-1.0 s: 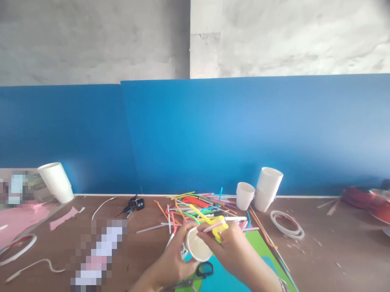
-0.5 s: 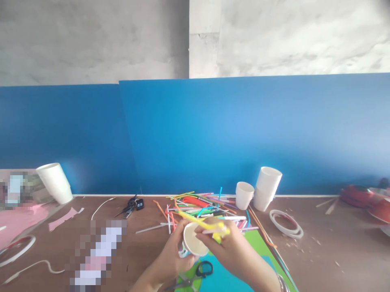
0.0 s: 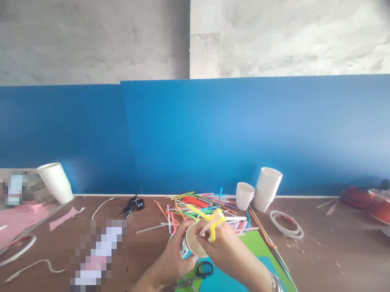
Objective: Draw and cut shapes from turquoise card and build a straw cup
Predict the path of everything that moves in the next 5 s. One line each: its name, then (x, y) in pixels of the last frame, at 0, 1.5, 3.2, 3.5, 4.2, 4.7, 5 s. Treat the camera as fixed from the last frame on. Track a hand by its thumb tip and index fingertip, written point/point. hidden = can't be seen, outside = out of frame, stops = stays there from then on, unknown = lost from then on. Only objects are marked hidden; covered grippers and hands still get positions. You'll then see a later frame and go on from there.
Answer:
white paper cup with holes: (195, 241) (194, 238) (192, 239) (191, 237) (191, 237) (191, 233) (200, 220)
joined yellow and pink straws: hidden (211, 220) (205, 231) (206, 233) (203, 239) (214, 226) (234, 201)
left hand: (198, 257)/(201, 228) (199, 254)/(199, 224) (201, 251)/(197, 227) (197, 250)/(195, 224) (198, 252)/(197, 225) (196, 248)/(194, 219) (190, 226)/(191, 220)

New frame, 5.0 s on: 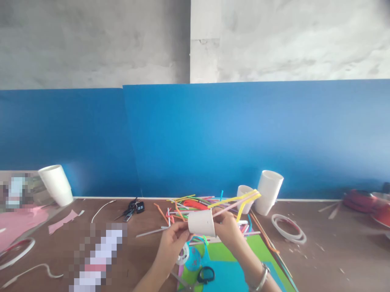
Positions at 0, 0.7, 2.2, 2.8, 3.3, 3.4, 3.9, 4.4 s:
white paper cup with holes: (201, 223) (197, 221) (194, 234) (194, 235) (194, 237) (194, 238) (195, 240) (196, 242)
joined yellow and pink straws: (235, 204) (222, 202) (206, 224) (206, 229) (203, 230) (203, 230) (207, 247) (211, 267)
left hand: (191, 229)/(192, 224) (188, 226)/(188, 228) (189, 244)/(191, 217) (190, 245)/(191, 221) (195, 250)/(193, 223) (195, 250)/(194, 224) (197, 253)/(195, 225) (199, 258)/(195, 230)
right hand: (206, 222)/(206, 223) (206, 214)/(202, 216) (209, 223)/(196, 219) (202, 227)/(203, 236) (199, 226)/(202, 240) (198, 224)/(203, 240) (199, 228)/(202, 242) (200, 231)/(203, 248)

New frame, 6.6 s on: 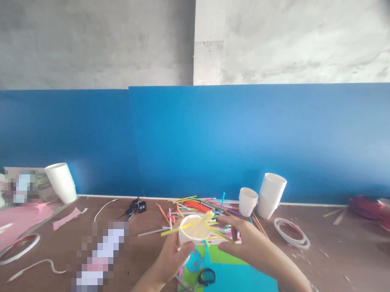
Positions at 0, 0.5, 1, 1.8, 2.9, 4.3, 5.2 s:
white paper cup with holes: (194, 231) (196, 231) (198, 233) (199, 236) (200, 240) (200, 232) (199, 236)
joined yellow and pink straws: (201, 225) (203, 226) (202, 218) (207, 222) (207, 223) (204, 241) (208, 248)
left hand: (194, 241)/(196, 220) (193, 243)/(189, 217) (202, 246)/(196, 223) (204, 250)/(199, 224) (205, 255)/(199, 230) (210, 240)/(199, 215) (213, 255)/(203, 220)
right hand: (221, 236)/(215, 219) (227, 239)/(231, 251) (211, 219)/(215, 234) (214, 227)/(211, 234) (211, 232)/(210, 237) (202, 224)/(201, 226) (207, 232)/(204, 234)

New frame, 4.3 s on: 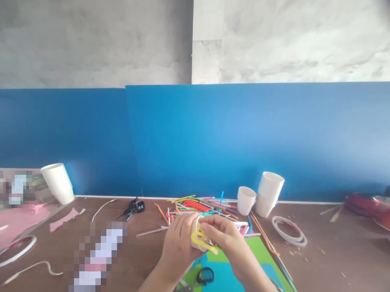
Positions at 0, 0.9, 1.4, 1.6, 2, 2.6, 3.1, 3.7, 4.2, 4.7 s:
white paper cup with holes: (198, 232) (197, 235) (197, 237) (198, 237) (198, 232) (202, 253) (192, 247) (180, 251) (190, 258) (199, 246)
joined yellow and pink straws: (202, 240) (206, 248) (206, 251) (208, 251) (203, 238) (201, 239) (185, 232) (185, 229) (203, 235) (208, 225)
left hand: (208, 239)/(197, 214) (211, 254)/(201, 219) (207, 249)/(202, 216) (208, 250)/(202, 215) (211, 251)/(198, 211) (204, 281)/(212, 234) (190, 259)/(206, 230) (164, 240)/(200, 229) (180, 221)/(208, 271) (194, 220)/(213, 236)
right hand: (200, 224)/(199, 225) (205, 232)/(202, 233) (201, 228)/(197, 232) (201, 227)/(197, 233) (205, 220)/(199, 220) (210, 243)/(205, 241) (214, 226)/(204, 216) (214, 225)/(214, 233) (202, 232)/(204, 237) (205, 220)/(203, 226)

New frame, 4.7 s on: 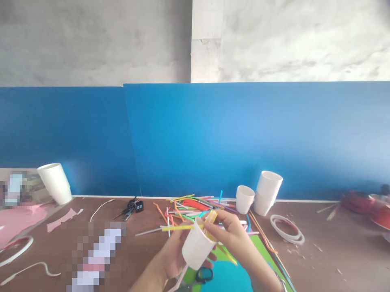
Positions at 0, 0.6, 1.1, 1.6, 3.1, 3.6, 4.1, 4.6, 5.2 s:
white paper cup with holes: (198, 245) (205, 242) (206, 242) (189, 221) (202, 223) (208, 234) (203, 226) (207, 249) (204, 261)
joined yellow and pink straws: (207, 224) (210, 222) (209, 221) (188, 204) (198, 202) (198, 213) (197, 204) (200, 222) (202, 236)
left hand: (193, 219)/(212, 235) (208, 244)/(211, 230) (208, 239)/(209, 228) (192, 214)/(192, 207) (183, 215)/(187, 215) (189, 221)/(191, 225) (181, 212)/(182, 212) (187, 226)/(190, 229) (199, 228)/(192, 240)
right hand: (204, 219)/(202, 225) (209, 223)/(207, 225) (215, 211)/(210, 205) (210, 205)/(209, 213) (218, 203)/(213, 204) (214, 206)/(211, 213) (217, 205)/(212, 206) (216, 214)/(213, 217) (211, 228)/(205, 218)

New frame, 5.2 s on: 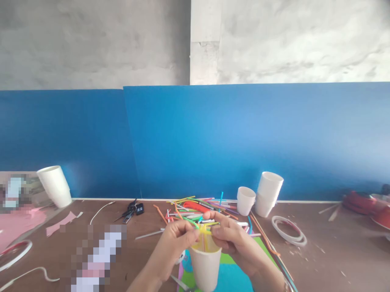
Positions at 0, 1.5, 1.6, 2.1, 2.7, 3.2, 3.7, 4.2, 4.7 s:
white paper cup with holes: (205, 264) (194, 228) (195, 230) (203, 248) (204, 259) (204, 268) (211, 272) (203, 252) (169, 222)
joined yellow and pink straws: (204, 238) (193, 208) (195, 208) (206, 227) (212, 241) (217, 251) (219, 256) (208, 228) (169, 209)
left hand: (200, 231)/(193, 243) (199, 228)/(200, 213) (199, 228)/(199, 214) (212, 259)/(211, 228) (207, 281)/(216, 252) (207, 286)/(217, 262) outside/(227, 267) (211, 257)/(212, 244) (172, 214)/(171, 218)
right hand: (212, 230)/(206, 220) (218, 206)/(209, 204) (215, 207)/(208, 208) (211, 219)/(226, 243) (212, 224)/(208, 224) (215, 220)/(207, 215) (211, 227)/(211, 232) (219, 205)/(210, 206) (224, 207)/(221, 208)

